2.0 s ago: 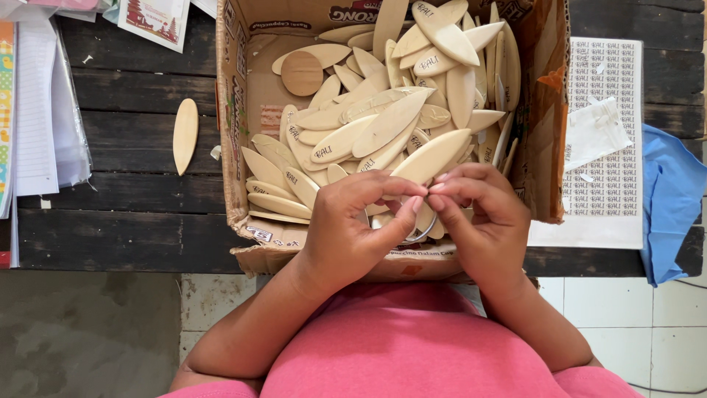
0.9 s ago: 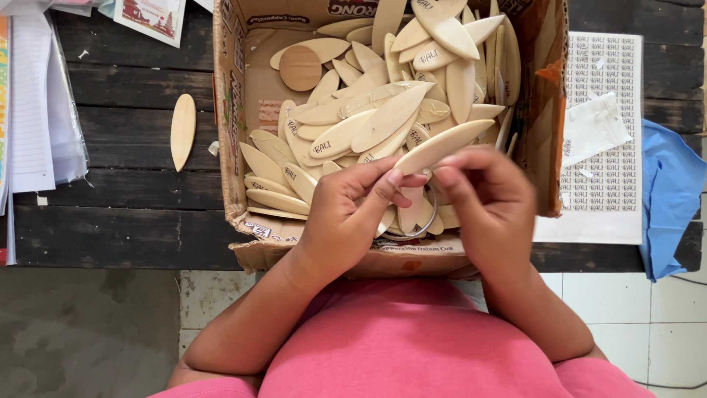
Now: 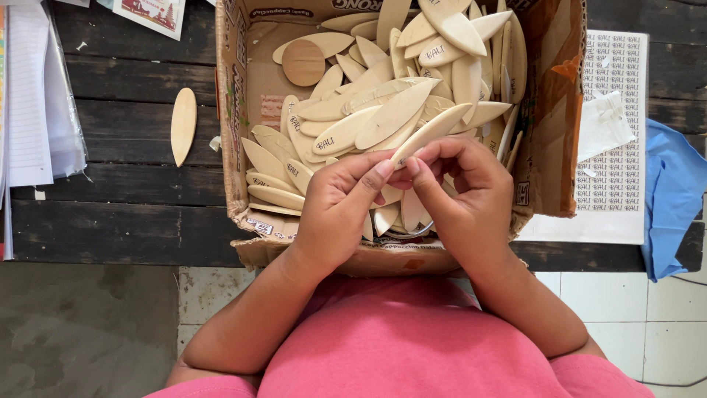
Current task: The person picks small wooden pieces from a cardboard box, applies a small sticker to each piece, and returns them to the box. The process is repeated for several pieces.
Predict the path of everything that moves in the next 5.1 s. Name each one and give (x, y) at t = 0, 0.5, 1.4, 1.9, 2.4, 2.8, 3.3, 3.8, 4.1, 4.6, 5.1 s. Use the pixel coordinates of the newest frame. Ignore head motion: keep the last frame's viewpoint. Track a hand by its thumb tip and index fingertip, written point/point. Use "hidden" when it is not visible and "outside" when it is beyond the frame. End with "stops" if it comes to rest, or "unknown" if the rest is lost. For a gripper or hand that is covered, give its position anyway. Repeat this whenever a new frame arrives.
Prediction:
surfboard-shaped wooden piece: (431, 134) (428, 133) (426, 136) (425, 137) (423, 141) (421, 142) (424, 145) (428, 152) (426, 153) (426, 149) (439, 153)
left hand: (386, 164)/(405, 149) (388, 163)/(406, 149) (387, 164)/(406, 152) (401, 170)/(412, 155) (385, 167)/(399, 163) (383, 167)/(398, 168) (389, 168)/(401, 166) (387, 171)/(401, 169) (388, 168)/(401, 165) (388, 167)/(403, 162) (396, 171)/(412, 156)
right hand: (411, 160)/(419, 158) (403, 161)/(415, 158) (403, 161)/(415, 160) (404, 162)/(415, 161) (404, 160)/(410, 160) (402, 161)/(410, 161) (422, 157)/(488, 131) (402, 162)/(453, 120) (412, 164)/(452, 122) (409, 165)/(453, 118) (417, 165)/(463, 118)

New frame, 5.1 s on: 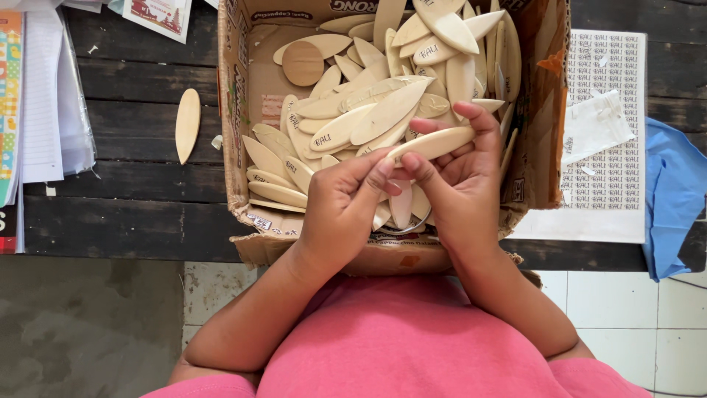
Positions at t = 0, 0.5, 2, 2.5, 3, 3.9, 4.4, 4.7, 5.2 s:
surfboard-shaped wooden piece: (431, 146) (452, 150) (449, 150) (449, 150) (449, 150) (449, 150) (449, 150) (449, 150) hidden
surfboard-shaped wooden piece: (321, 45) (321, 45) hidden (443, 172) (480, 140) (480, 140) (480, 140) hidden hidden
small BALI sticker: (401, 158) (418, 150) (441, 144) (441, 144) (441, 144) (441, 144) (441, 144) (441, 144) hidden
left hand: (390, 164)/(406, 151) (368, 158)/(359, 110) (376, 25)/(366, 39) (425, 193)/(441, 200) (347, 97)/(350, 59) (390, 10)/(358, 41) (449, 37)/(405, 30) (429, 94)/(444, 49) (385, 185)/(425, 145)
right hand: (410, 159)/(455, 113) (450, 154)/(492, 117) (497, 182)/(503, 176) (447, 186)/(481, 139) (470, 180)/(493, 149) (480, 176)/(491, 171) (487, 173)/(495, 173) (498, 175)/(510, 177) (524, 202)/(537, 216)

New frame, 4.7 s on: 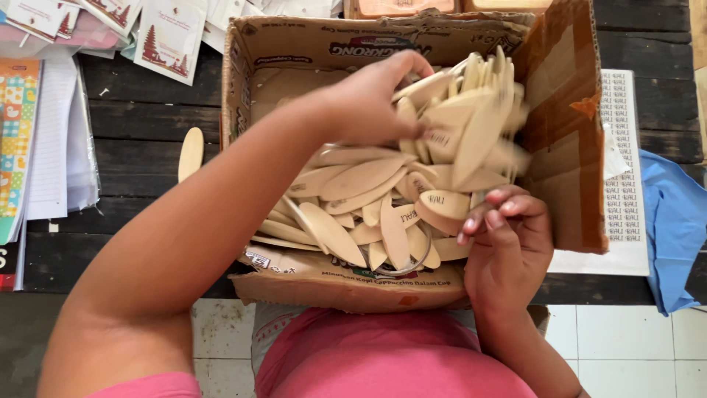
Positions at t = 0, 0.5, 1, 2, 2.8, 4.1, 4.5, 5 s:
surfboard-shaped wooden piece: hidden hidden hidden hidden hidden (431, 194) (419, 205) (417, 202)
stack of round wooden discs: hidden (395, 163) (385, 180) (352, 116) (278, 106) stops
left hand: (421, 137)/(435, 95) (379, 227)/(418, 188) (383, 178)/(377, 141) (356, 148)/(349, 146) (391, 139)/(386, 127) (386, 220)/(383, 209) (378, 221)/(378, 210) (375, 219)/(375, 208)
right hand: (492, 215)/(504, 217) (518, 243)/(532, 258) (513, 244)/(526, 256) (513, 244)/(523, 256) (512, 245)/(522, 257) (486, 287)/(519, 275) (581, 186)/(581, 176) (548, 213)/(551, 191)

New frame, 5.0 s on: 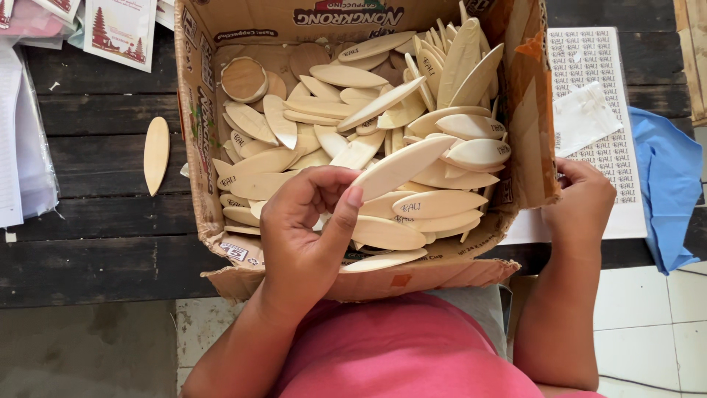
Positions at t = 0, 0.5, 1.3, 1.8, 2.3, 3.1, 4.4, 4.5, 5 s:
surfboard-shaped wooden piece: (402, 168) (397, 168) (389, 167) (376, 169) (382, 172) (388, 165) (408, 167) (410, 167) (416, 169)
small BALI sticker: hidden hidden (594, 156) hidden hidden hidden (407, 192) stops
left hand: (358, 190)/(357, 180) (356, 190)/(356, 180) (345, 184)/(344, 183) (341, 183)/(345, 161) (344, 184)/(350, 167) (356, 188)/(369, 172) (394, 195)/(394, 195) (393, 194)/(395, 196) (396, 201)/(393, 199)
right hand: (541, 180)/(543, 157) (540, 168)/(547, 158) (605, 156)/(612, 165) (641, 207)/(643, 208) (640, 170)/(655, 156) (438, 282)/(441, 278) (417, 199)/(415, 204) (416, 198)/(411, 204) (421, 200)/(419, 198)

